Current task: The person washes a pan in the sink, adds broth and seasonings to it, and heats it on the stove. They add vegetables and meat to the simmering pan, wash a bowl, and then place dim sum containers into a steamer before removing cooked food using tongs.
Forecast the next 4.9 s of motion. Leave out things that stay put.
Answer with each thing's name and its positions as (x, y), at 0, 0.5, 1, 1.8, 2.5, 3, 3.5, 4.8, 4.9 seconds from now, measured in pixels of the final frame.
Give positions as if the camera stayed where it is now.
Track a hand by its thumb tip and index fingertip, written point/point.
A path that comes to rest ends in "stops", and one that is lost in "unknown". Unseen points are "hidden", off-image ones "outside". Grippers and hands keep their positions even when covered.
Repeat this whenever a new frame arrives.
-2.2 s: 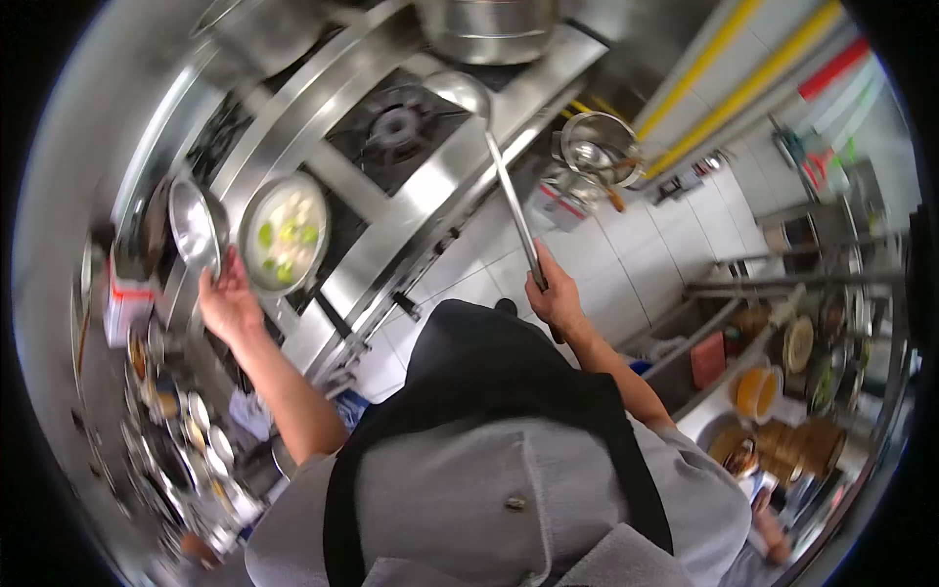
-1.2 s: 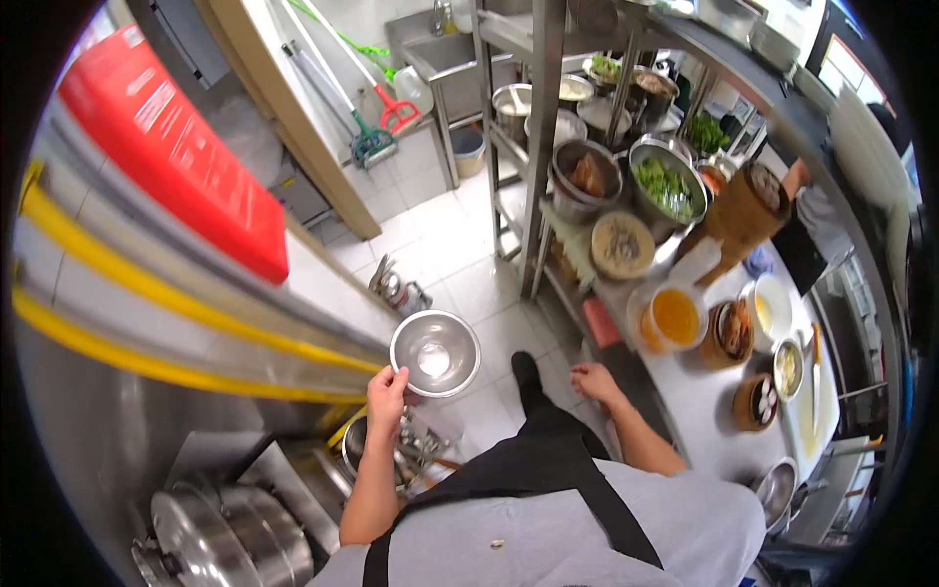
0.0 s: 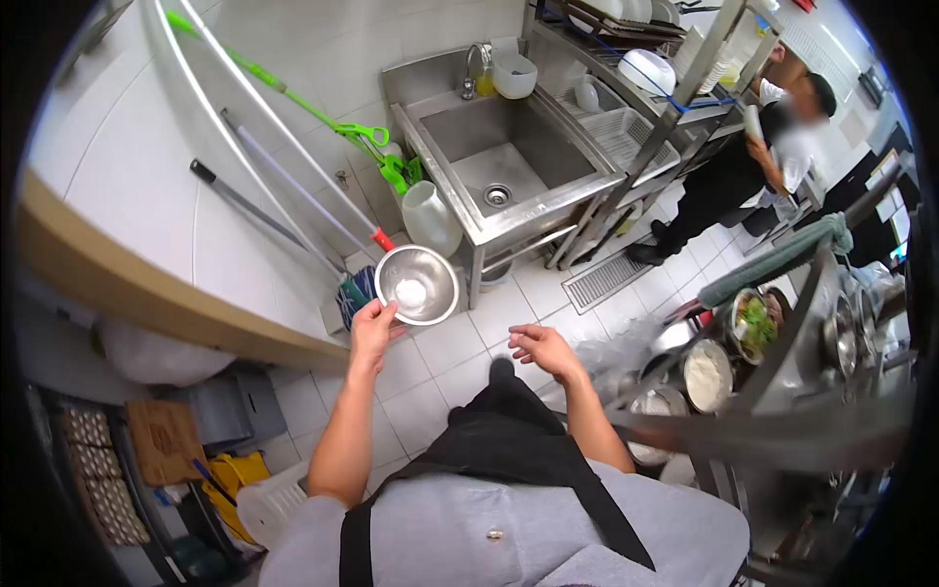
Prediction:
small steel bowl: (417, 285) (443, 191) (493, 123) (506, 131) (495, 138) (505, 137) (498, 142) (487, 131) (513, 156)
left hand: (395, 305)/(401, 308) (418, 199)/(424, 203) (476, 129)/(479, 133) (494, 138)/(496, 139) (480, 139)/(483, 137) (493, 137)/(492, 141) (483, 143)/(484, 144) (481, 137)/(487, 123) (505, 148)/(503, 144)
right hand: (516, 335)/(512, 329) (494, 95)/(512, 96) (530, 130)/(529, 129) (533, 107)/(532, 105) (492, 135)/(496, 140) (493, 135)/(497, 139) (496, 139)/(501, 145) (562, 133)/(563, 136) (580, 185)/(581, 191)

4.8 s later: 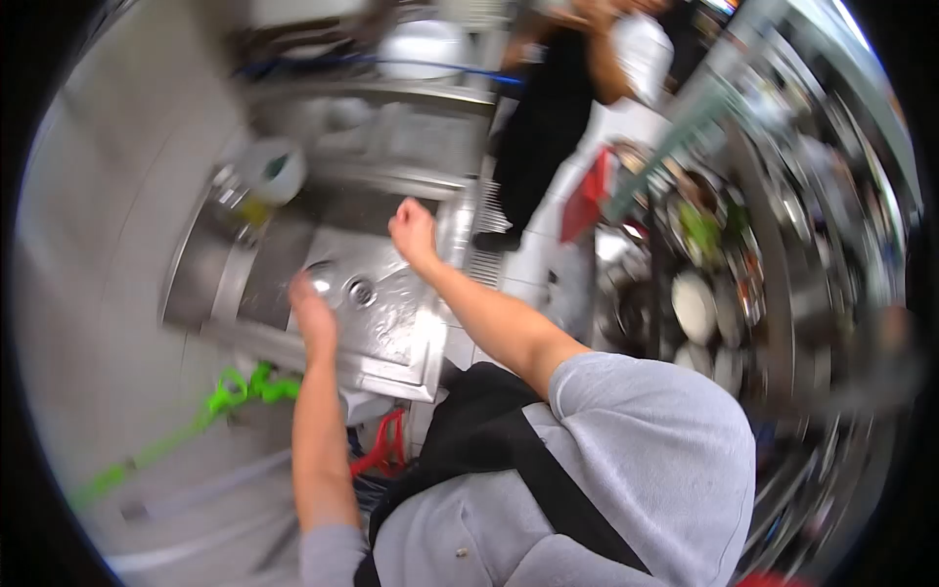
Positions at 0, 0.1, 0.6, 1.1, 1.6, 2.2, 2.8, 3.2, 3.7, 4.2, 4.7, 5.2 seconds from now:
small steel bowl: (318, 285) (367, 282) (805, 187) hidden hidden hidden hidden hidden hidden hidden hidden hidden
bamboo basket of chicken feet: hidden hidden hidden (786, 349) (786, 349) (786, 349) (779, 348) (788, 357) (812, 393) (809, 456) (805, 506) (794, 571)
left hand: (319, 298)/(309, 276) (353, 285)/(343, 276) (794, 158)/(781, 162) (562, 385)/(548, 384) (771, 448)/(767, 446) (812, 372)/(807, 368) (781, 344)/(777, 343) (792, 351)/(787, 349) (816, 379)/(812, 379) (815, 441)/(812, 438) (821, 496)/(819, 495) (810, 560)/(808, 557)
right hand: (399, 219)/(404, 222) (474, 268)/(480, 272) (596, 472)/(595, 480) (627, 523)/(629, 521) (706, 482)/(704, 481) (750, 487)/(746, 487) (797, 444)/(794, 442) (813, 402)/(810, 400) (822, 393)/(820, 395) (816, 467)/(814, 467) unknown

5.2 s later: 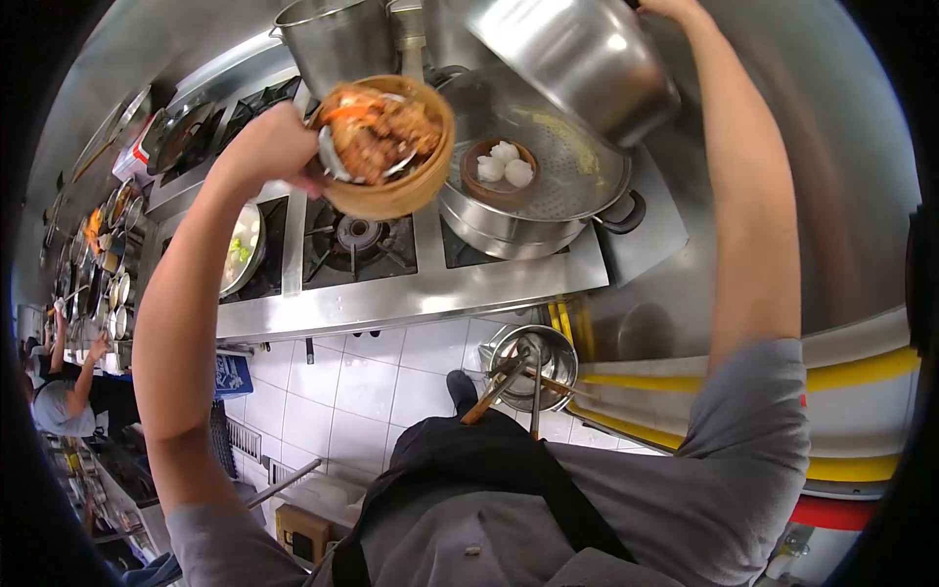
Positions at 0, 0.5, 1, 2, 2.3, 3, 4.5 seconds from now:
bamboo basket of chicken feet: (381, 145) (498, 84) (509, 110) hidden hidden hidden (483, 105)
bamboo basket of seaweed-wrapped dumplings: hidden hidden hidden hidden outside outside (260, 459)
domed steel steamer lid: (572, 59) (604, 55) (665, 95) (581, 84) (562, 84) (560, 119) (546, 95)
left hand: (315, 144)/(311, 162) (464, 75)/(457, 82) (486, 117)/(481, 116) unknown
right hand: outside outside (718, 21)/(710, 25) unknown

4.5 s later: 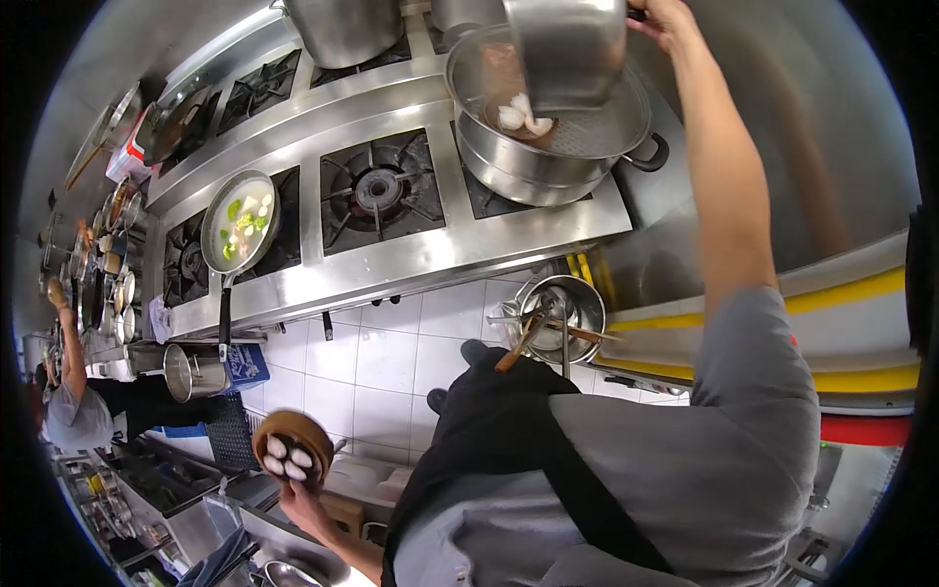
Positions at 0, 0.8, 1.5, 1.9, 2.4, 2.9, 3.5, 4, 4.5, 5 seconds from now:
bamboo basket of seaweed-wrapped dumplings: (292, 449) (376, 29) (581, 96) hidden hidden hidden hidden hidden hidden (591, 108)
domed steel steamer lid: (569, 48) (646, 44) (686, 27) (592, 39) (551, 80) (540, 81) (521, 83) (521, 83) (547, 72) (587, 28)
metal tongs: hidden hidden hidden hidden hidden hidden (505, 314) (445, 376) (390, 216) (303, 115)
left hand: (291, 477)/(294, 473) (345, 48)/(340, 74) (569, 84)/(563, 83) (417, 129)/(418, 143) (364, 301)/(370, 312) unknown
right hand: outside (694, 13)/(690, 13) outside outside outside unknown

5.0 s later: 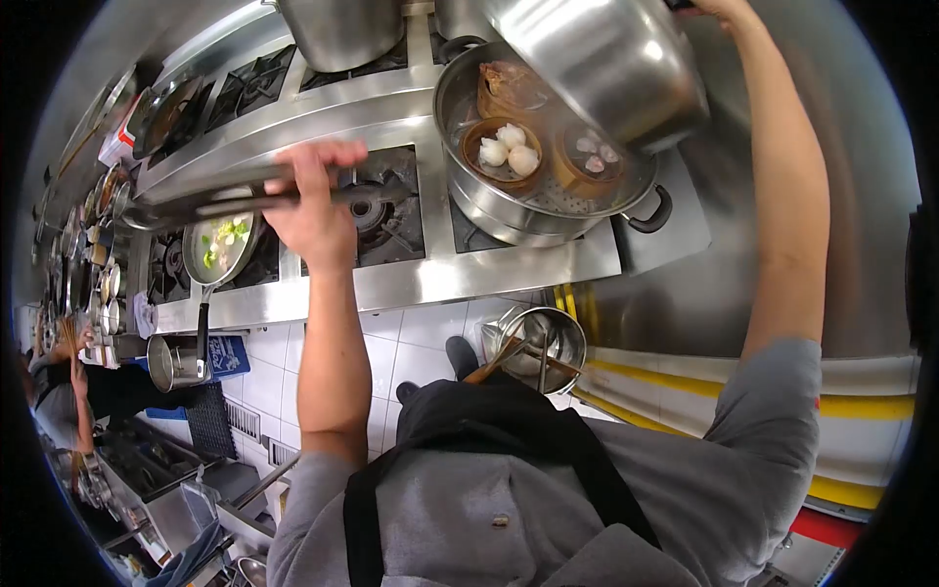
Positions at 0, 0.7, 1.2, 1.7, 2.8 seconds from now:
bamboo basket of white dumplings: (503, 156) (503, 156) (460, 91) (251, 377) outside
domed steel steamer lid: (602, 66) (649, 43) (631, 49) (557, 118) (422, 328)
metal tongs: (242, 195) (453, 44) (306, 14) (150, 469) outside
left hand: (311, 149)/(335, 157) (493, 50)/(472, 73) outside (117, 447)/(151, 466) outside
right hand: outside outside outside (583, 28)/(595, 22) (351, 455)/(351, 445)

